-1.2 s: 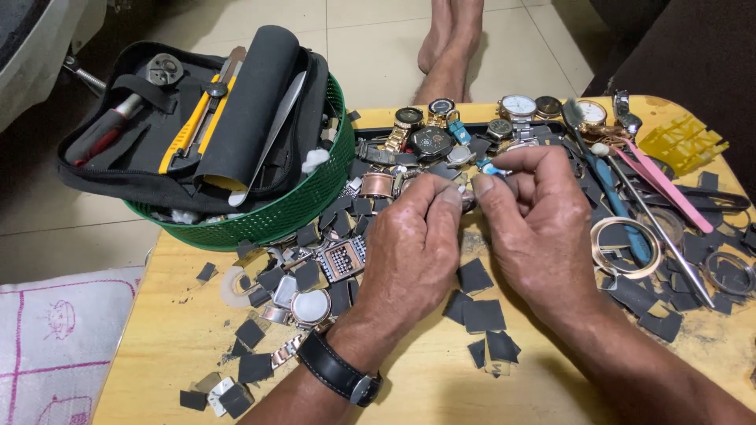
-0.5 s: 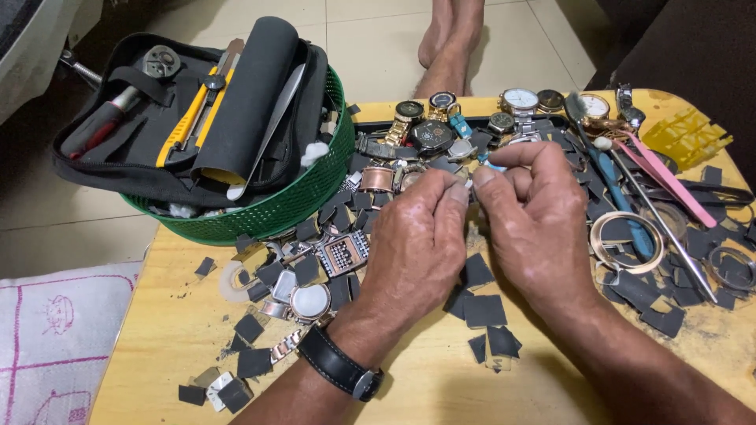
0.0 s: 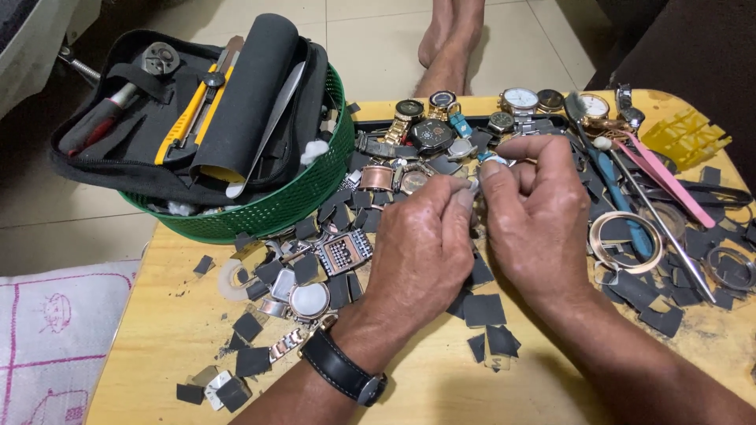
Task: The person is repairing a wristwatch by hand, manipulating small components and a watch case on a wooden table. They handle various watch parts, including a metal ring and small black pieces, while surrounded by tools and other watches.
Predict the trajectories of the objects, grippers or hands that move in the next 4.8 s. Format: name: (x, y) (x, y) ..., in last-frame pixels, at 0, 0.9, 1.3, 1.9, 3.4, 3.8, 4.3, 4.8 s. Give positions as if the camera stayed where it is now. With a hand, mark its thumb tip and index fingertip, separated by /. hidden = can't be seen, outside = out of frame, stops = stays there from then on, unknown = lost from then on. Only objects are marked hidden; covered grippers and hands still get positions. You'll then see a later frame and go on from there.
small silver metal watch part: (472, 187) (471, 183) (466, 185) (466, 183) (486, 198) (478, 191) stops
small black sandpaper piece: (482, 165) (480, 172) (476, 179) (473, 177) (486, 171) (484, 176) stops
left hand: (466, 200)/(473, 202) (462, 190)/(474, 198) (458, 193)/(474, 191) (459, 194)/(477, 185) (477, 199)/(487, 211) (468, 195)/(482, 207) (468, 198)/(482, 200) (468, 201)/(479, 197)
right hand: (495, 171)/(503, 152) (491, 180)/(501, 163) (481, 191)/(491, 168) (481, 188)/(482, 175) (497, 168)/(500, 165) (494, 175)/(501, 170) (497, 175)/(500, 173) (492, 176)/(494, 168)

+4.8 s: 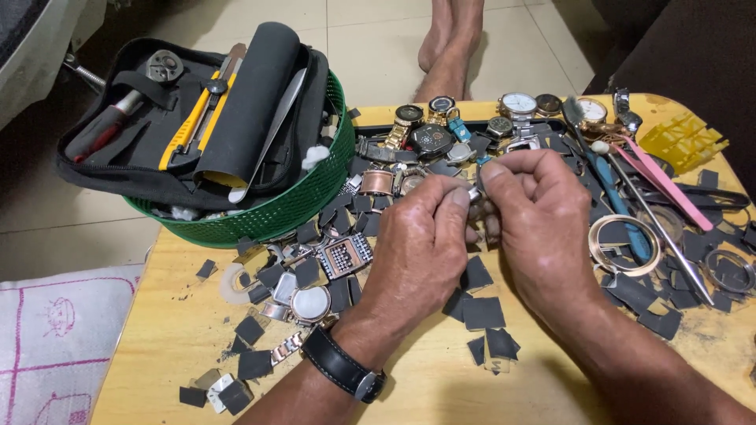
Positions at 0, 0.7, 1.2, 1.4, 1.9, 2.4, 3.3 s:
left hand: (466, 202)/(477, 198) (460, 196)/(473, 203) (469, 206)/(473, 216) (465, 198)/(473, 214) (466, 202)/(483, 206) (466, 198)/(480, 206) (471, 200)/(487, 198)

